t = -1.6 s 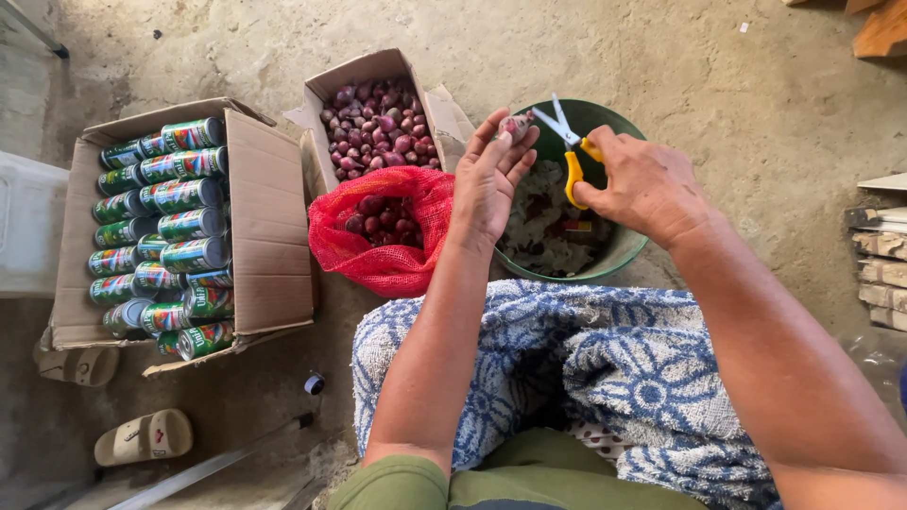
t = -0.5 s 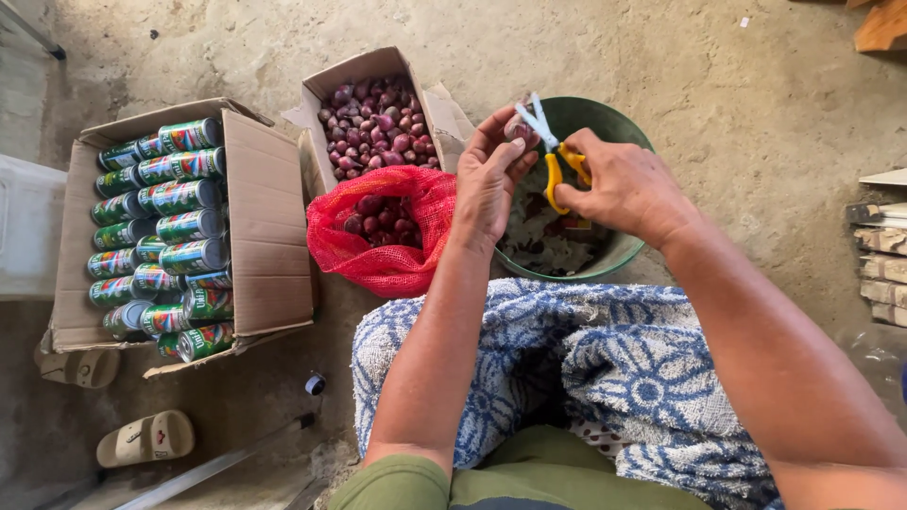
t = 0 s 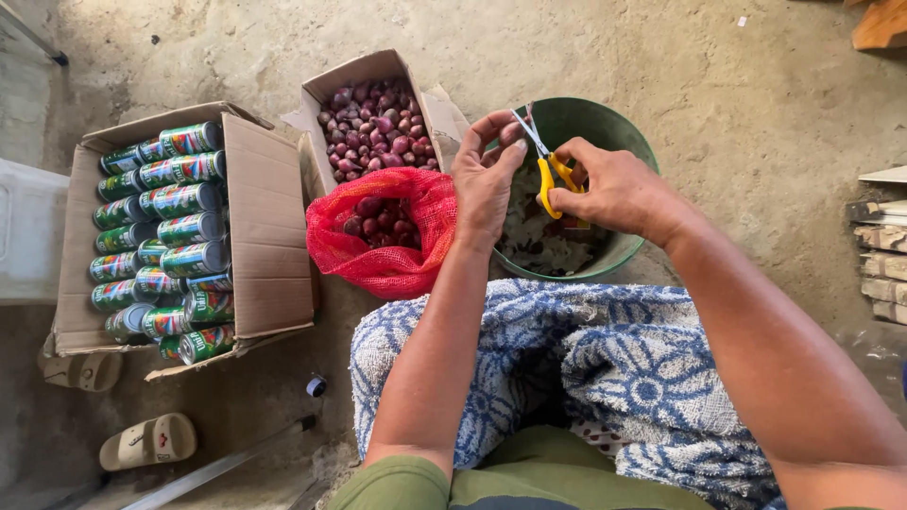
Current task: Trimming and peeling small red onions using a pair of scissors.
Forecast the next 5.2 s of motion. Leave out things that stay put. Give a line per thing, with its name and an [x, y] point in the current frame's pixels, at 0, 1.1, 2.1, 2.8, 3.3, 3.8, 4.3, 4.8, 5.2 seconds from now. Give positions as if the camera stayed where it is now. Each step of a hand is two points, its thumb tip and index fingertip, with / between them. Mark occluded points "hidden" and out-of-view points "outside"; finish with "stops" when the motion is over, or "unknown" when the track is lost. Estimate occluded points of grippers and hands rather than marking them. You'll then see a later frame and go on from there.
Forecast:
small red onion: [512, 135] [515, 142] [520, 145] [518, 152] [518, 151] [509, 133] [511, 137] [519, 141] [519, 140]
left hand: [521, 144]/[509, 117] [524, 151]/[512, 126] [516, 139]/[523, 130] [511, 141]/[521, 141] [506, 143]/[525, 138] [502, 139]/[499, 113] [504, 142]/[499, 117] [509, 139]/[515, 115] [510, 142]/[516, 121]
right hand: [551, 199]/[561, 159] [542, 190]/[544, 169] [548, 199]/[553, 173] [552, 200]/[552, 178] [562, 194]/[565, 167] [551, 207]/[570, 156] stops

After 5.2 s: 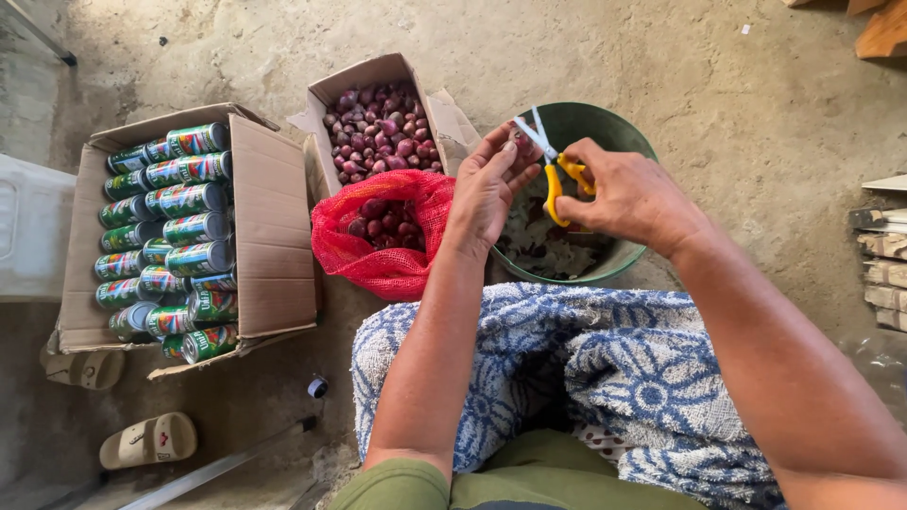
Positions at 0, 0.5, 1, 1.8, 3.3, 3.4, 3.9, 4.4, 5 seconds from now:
yellow-handled scissors: [551, 157] [564, 154] [577, 114] [575, 124] [603, 117] [601, 122] [567, 134] [572, 128] [594, 123]
small red onion: [522, 143] [523, 141] [526, 147] [521, 166] [534, 161] [535, 162] [535, 152] [535, 152] [530, 163]
left hand: [512, 145]/[518, 124] [507, 142]/[516, 123] [517, 146]/[524, 127] [505, 138]/[524, 151] [531, 157]/[533, 153] [524, 154]/[530, 148] [514, 149]/[526, 143] [514, 147]/[526, 142] [511, 151]/[532, 134]
right hand: [558, 205]/[570, 159] [568, 198]/[583, 147] [571, 152]/[576, 119] [545, 159]/[556, 140] [573, 144]/[573, 142] [581, 150]/[577, 141] [542, 162]/[534, 144] [542, 149]/[537, 147] [577, 147]/[584, 146]

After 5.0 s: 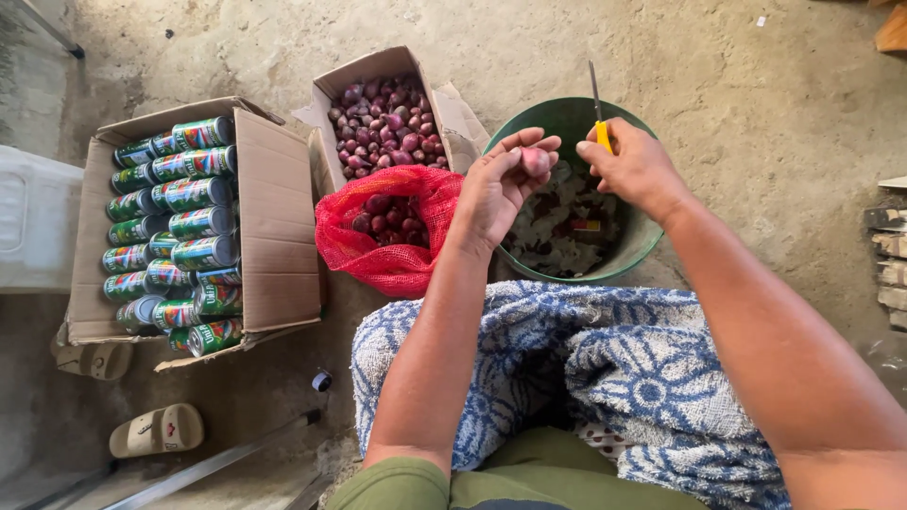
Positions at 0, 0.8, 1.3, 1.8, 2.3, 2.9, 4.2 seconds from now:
yellow-handled scissors: [599, 122] [603, 97] [565, 123] [534, 164] [535, 166] [552, 123] [554, 112]
small red onion: [534, 162] [511, 150] [503, 155] [500, 158] [495, 155] [505, 158] [529, 149]
left hand: [516, 149]/[536, 133] [499, 137]/[519, 122] [477, 135]/[523, 152] [471, 134]/[501, 158] [466, 130]/[488, 162] [480, 132]/[508, 157] [519, 144]/[533, 137]
right hand: [582, 146]/[589, 145] [607, 125]/[593, 105] [566, 165]/[572, 120] [557, 205]/[553, 149] [553, 209]/[550, 148] [548, 167]/[555, 117] [536, 158]/[545, 122]

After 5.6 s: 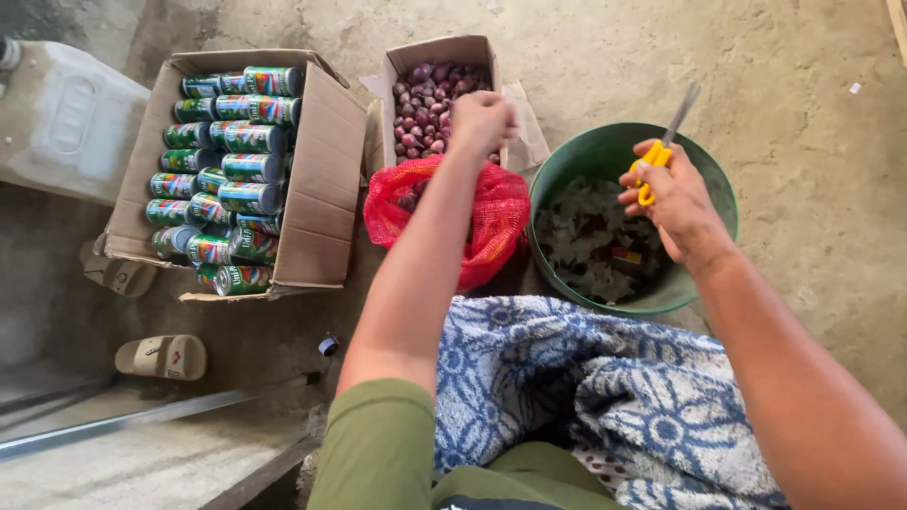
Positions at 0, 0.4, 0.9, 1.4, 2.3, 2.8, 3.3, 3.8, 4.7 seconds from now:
yellow-handled scissors: [663, 144] [665, 137] [682, 117] [677, 117] [659, 128] [641, 128] [676, 123] [689, 119] [627, 183]
small red onion: hidden hidden hidden hidden hidden [488, 174] [609, 167] [621, 207] [580, 160]
left hand: [508, 108]/[515, 107] [411, 88]/[401, 98] [434, 191]/[447, 186] [449, 207]/[447, 189] [463, 213]/[465, 202] [491, 178]/[485, 172] [592, 167]/[617, 167] [626, 196]/[627, 191] [571, 153]/[582, 142]
right hand: [640, 168]/[640, 153] [672, 155]/[645, 140] [661, 157]/[665, 126] [659, 153]/[658, 134] [650, 162]/[648, 140] [634, 166]/[635, 138] [663, 146]/[655, 140] [662, 135]/[664, 131] [625, 227]/[647, 175]

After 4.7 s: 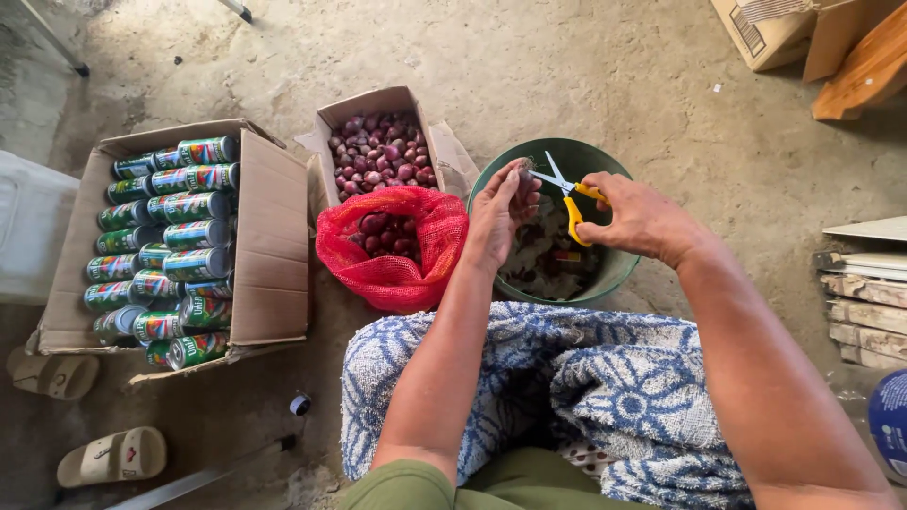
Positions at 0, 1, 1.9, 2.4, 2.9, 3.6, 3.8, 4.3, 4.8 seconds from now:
small red onion: [524, 178] [536, 186] [544, 193] [544, 194] [542, 192] [538, 181] stops
left hand: [515, 173]/[523, 162] [528, 179]/[537, 167] [539, 187]/[547, 176] [541, 189]/[548, 182] [546, 204]/[549, 185] [547, 193]/[538, 168] [547, 193]/[538, 168] [546, 193]/[535, 167] [522, 174]/[536, 155]
right hand: [579, 232]/[587, 182] [575, 227]/[582, 187] [584, 235]/[581, 206] [589, 229]/[583, 205] [596, 233]/[601, 198] [586, 218]/[590, 182] [596, 208]/[597, 182] [593, 211]/[596, 184] [584, 231]/[588, 174]

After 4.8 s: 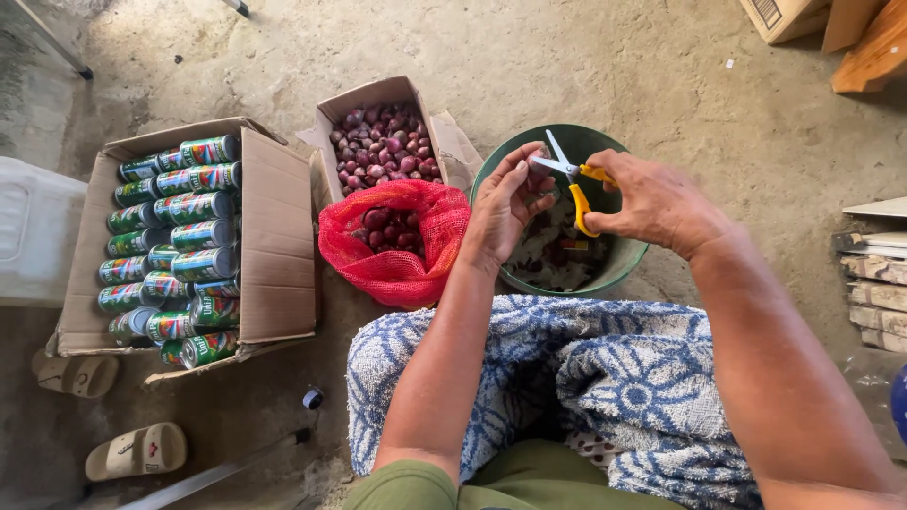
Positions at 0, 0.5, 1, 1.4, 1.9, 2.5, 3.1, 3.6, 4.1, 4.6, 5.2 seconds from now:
left hand: [523, 166]/[537, 146] [522, 166]/[536, 148] [526, 166]/[537, 153] [523, 163]/[538, 154] [522, 161]/[548, 161] [519, 161]/[540, 168] [528, 164]/[555, 167] [525, 165]/[544, 161] stops
right hand: [588, 222]/[591, 164] [590, 205]/[593, 162] [596, 197]/[593, 165] [584, 223]/[589, 166] [596, 195]/[597, 162] [597, 205]/[593, 167] [608, 195]/[605, 163] [592, 221]/[591, 175] [597, 217]/[601, 169] [602, 206]/[598, 172] [596, 219]/[598, 171]

